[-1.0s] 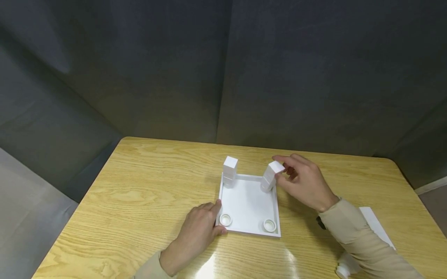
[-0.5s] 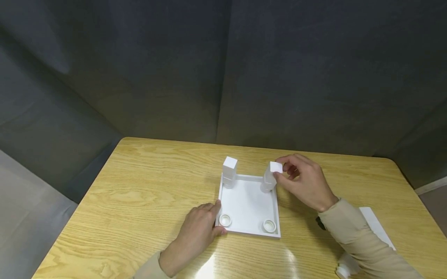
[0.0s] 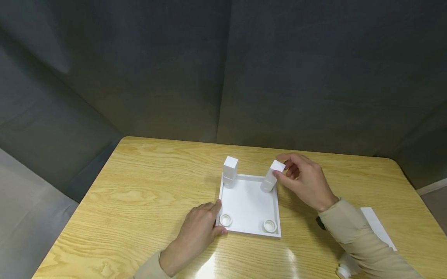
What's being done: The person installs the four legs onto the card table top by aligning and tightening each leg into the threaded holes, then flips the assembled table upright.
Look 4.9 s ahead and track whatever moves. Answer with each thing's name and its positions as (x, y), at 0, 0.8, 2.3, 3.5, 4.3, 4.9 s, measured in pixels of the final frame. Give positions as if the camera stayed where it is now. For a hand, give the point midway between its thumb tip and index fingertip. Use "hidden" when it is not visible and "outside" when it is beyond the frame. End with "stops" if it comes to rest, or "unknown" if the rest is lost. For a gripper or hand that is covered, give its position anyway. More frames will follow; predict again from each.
right hand: (281, 166) (280, 167) (278, 168) (281, 170) (282, 170) (288, 175)

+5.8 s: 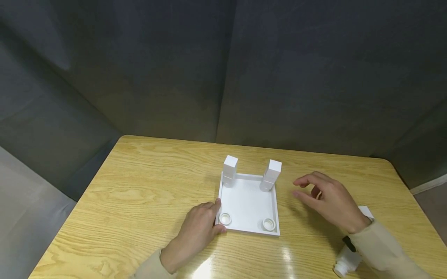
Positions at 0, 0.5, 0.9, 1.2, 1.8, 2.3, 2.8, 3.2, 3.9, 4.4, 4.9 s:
right hand: (297, 189) (305, 195) (313, 204) (321, 208) (329, 218) (335, 225) (341, 230) (351, 237) (349, 241) (350, 246) (351, 249)

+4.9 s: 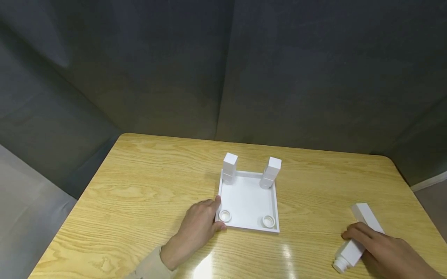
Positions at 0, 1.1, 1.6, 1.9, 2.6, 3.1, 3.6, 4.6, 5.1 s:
white square table leg: (354, 249) (345, 250) (329, 239) (316, 235) (289, 210) (277, 200) (259, 196) (232, 204) (231, 204)
right hand: (351, 246) (354, 247) (344, 238) (333, 232) (311, 211) (299, 199) (280, 191) (239, 199) (234, 198)

